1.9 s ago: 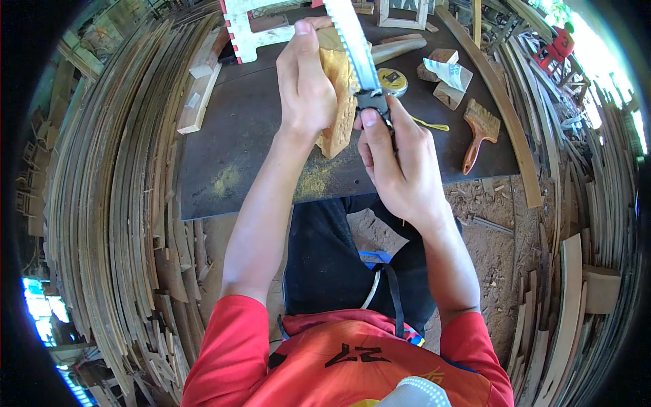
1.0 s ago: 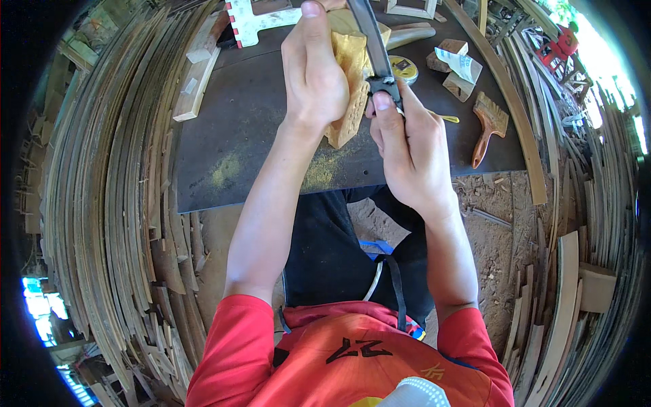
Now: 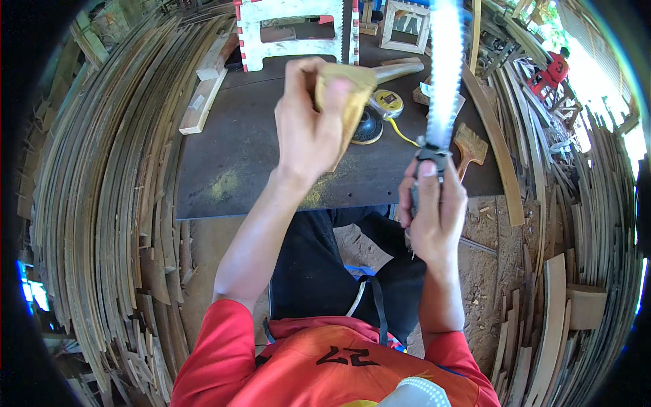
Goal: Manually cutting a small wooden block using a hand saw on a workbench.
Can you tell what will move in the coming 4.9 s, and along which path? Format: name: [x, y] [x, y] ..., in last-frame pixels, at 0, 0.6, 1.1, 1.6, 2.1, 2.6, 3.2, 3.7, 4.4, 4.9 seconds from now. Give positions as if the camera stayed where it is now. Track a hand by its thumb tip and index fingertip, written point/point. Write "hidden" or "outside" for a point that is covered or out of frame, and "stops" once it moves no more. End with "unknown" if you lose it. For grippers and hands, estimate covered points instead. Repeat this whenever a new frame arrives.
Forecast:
yellowish wooden block: [344, 107] [347, 182] [374, 184] [374, 185] [351, 161] [352, 146] [349, 135] [386, 124] [382, 115] [349, 114]
hand saw with dark handle: [438, 132] [448, 200] [400, 210] [398, 214] [390, 202] [385, 174] [385, 174] [428, 158] [429, 169] [407, 139]
left hand: [339, 80]/[322, 70] [358, 240]/[372, 155] [352, 165]/[380, 154] [361, 163]/[378, 156] [302, 99]/[370, 140] [287, 80]/[361, 123] [277, 69]/[371, 101] [339, 67]/[370, 108] [348, 62]/[378, 121] [302, 60]/[352, 112]
right hand: [426, 161]/[411, 176] [418, 228]/[401, 228] [388, 248]/[395, 252] [385, 250]/[394, 253] [375, 237]/[383, 241] [368, 217]/[378, 218] [372, 213]/[379, 210] [399, 190]/[400, 185] [410, 200]/[407, 210] [392, 186]/[392, 192]

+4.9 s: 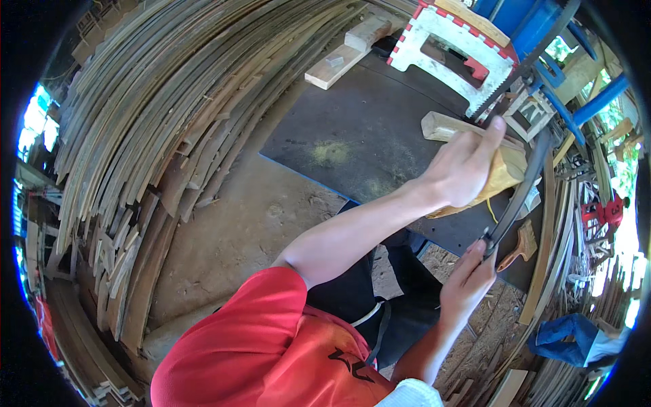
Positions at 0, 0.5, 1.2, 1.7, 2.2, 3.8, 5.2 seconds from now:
yellowish wooden block: [493, 178] [506, 189] [374, 194] [380, 199] [415, 192] [390, 175] [392, 155]
hand saw with dark handle: [508, 219] [504, 243] [459, 280] [458, 307] [442, 296] [362, 200] [432, 243]
left hand: [494, 116]/[489, 175] [504, 119]/[485, 179] [353, 214]/[351, 158] [362, 225]/[344, 184] [395, 216]/[384, 175] [347, 205]/[334, 172] [407, 132]/[393, 130]
right hand: [478, 247]/[471, 250] [472, 263]/[468, 257] [441, 298]/[430, 304] [441, 324]/[427, 326] [421, 317]/[419, 322] [354, 231]/[369, 226] [415, 269]/[418, 263]

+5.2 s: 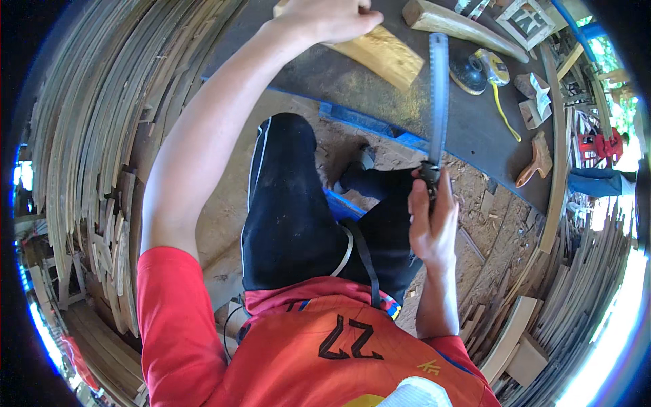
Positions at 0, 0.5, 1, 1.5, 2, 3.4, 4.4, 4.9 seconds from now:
yellowish wooden block: [364, 46] [347, 39] [327, 45] [317, 48] [307, 54] [312, 52] [326, 53] [359, 52]
hand saw with dark handle: [435, 148] [425, 111] [432, 121] [399, 82] [399, 85] [395, 77] [409, 120] [412, 96]
left hand: [378, 15]/[360, 18] [370, 5]/[335, 12] [380, 52]/[322, 34] [363, 56]/[313, 30] [365, 54]/[303, 39] [361, 55]/[298, 45] [358, 57]/[292, 50] [368, 52]/[303, 44]
right hand: [418, 183]/[421, 176] [412, 139]/[423, 140] [411, 155]/[426, 152] [396, 109]/[409, 109] [394, 113]/[408, 117] [390, 106]/[403, 116] [394, 140]/[406, 145] [398, 127]/[411, 129]

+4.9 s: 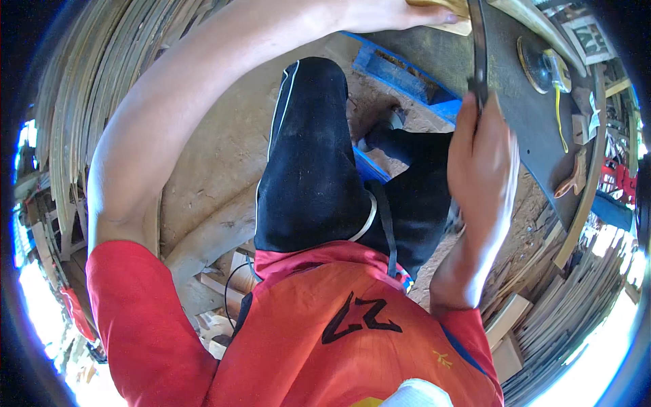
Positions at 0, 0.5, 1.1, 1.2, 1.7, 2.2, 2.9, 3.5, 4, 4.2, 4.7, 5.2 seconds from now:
yellowish wooden block: [432, 10] outside [360, 11] [361, 7] [361, 6] [358, 8] [352, 4] [361, 9] outside outside outside outside
hand saw with dark handle: [479, 73] [475, 45] [476, 109] [477, 112] [523, 114] [477, 92] [473, 83] [499, 63] [476, 94] [490, 86] [467, 90] [496, 87]
left hand: [445, 13]/outside [436, 19]/outside [429, 26]/outside [435, 27]/outside [426, 23]/outside [425, 20]/outside [431, 32]/outside [427, 33]/outside outside outside unknown
right hand: [460, 103]/[469, 107] [462, 85]/[466, 93] [459, 128]/[462, 133] [461, 138]/[460, 143] [500, 134]/[499, 137] [466, 117]/[475, 119] [460, 106]/[462, 114] [479, 160]/[491, 148] [456, 147]/[471, 117] [466, 139]/[478, 111] [446, 145]/[458, 122] [468, 146]/[498, 104]

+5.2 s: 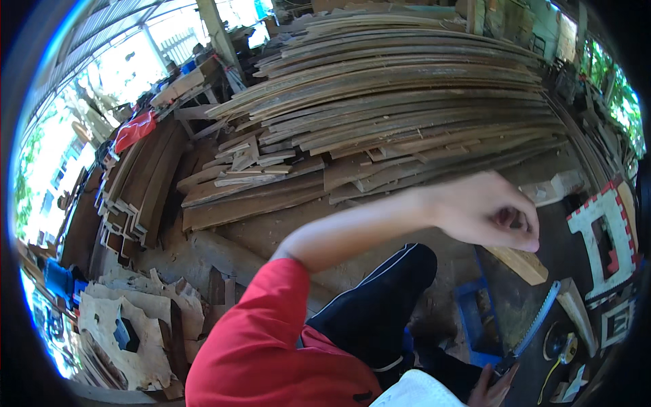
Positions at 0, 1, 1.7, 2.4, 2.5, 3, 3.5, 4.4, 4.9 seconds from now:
yellowish wooden block: [511, 256] [500, 237] [501, 260] [499, 258] [498, 257] [499, 264] [501, 272] [502, 252] [500, 246]
hand saw with dark handle: [523, 344] [551, 265] [550, 282] [522, 290] [515, 293] [511, 295] [509, 296] [541, 281] [537, 285]
left hand: [525, 263]/[528, 241] [519, 257]/[507, 230] [497, 204]/[514, 189] [483, 262]/[484, 219] [485, 267]/[481, 224] [488, 278]/[479, 247] [488, 284]/[483, 256] [491, 266]/[483, 235] [519, 260]/[515, 229]
right hand: [486, 366]/[517, 354] [547, 287]/[548, 289] [546, 300]/[552, 297] [522, 311]/[518, 316] [516, 311]/[510, 317] [511, 309]/[505, 319] [505, 314]/[503, 311] [536, 300]/[538, 299] [533, 303]/[540, 299]

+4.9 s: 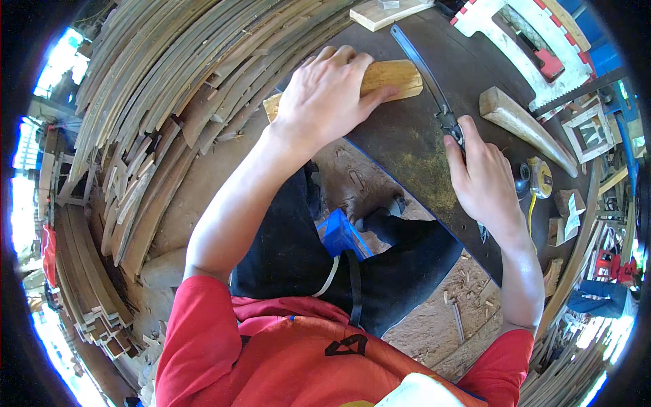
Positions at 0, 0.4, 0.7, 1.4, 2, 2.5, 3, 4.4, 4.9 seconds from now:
yellowish wooden block: [348, 89] [351, 89] [348, 90] [347, 92] [348, 94] [350, 91] [351, 93] [375, 109] [375, 108]
hand saw with dark handle: [445, 112] [443, 115] [440, 113] [453, 132] [449, 146] [436, 104] [436, 97] [463, 204] [459, 157]
left hand: [394, 92]/[365, 58] [399, 97]/[363, 65] [398, 95]/[357, 66] [396, 97]/[360, 67] [401, 101]/[363, 71] [400, 99]/[361, 71] [400, 101]/[365, 70] [428, 128]/[399, 86] [426, 130]/[392, 93]
right hand: [451, 139]/[460, 129] [446, 140]/[456, 136] [444, 141]/[455, 135] [458, 157]/[467, 150] [454, 175]/[465, 161] [443, 130]/[453, 136] [441, 118]/[454, 129] [458, 228]/[468, 236] [455, 182]/[465, 189]

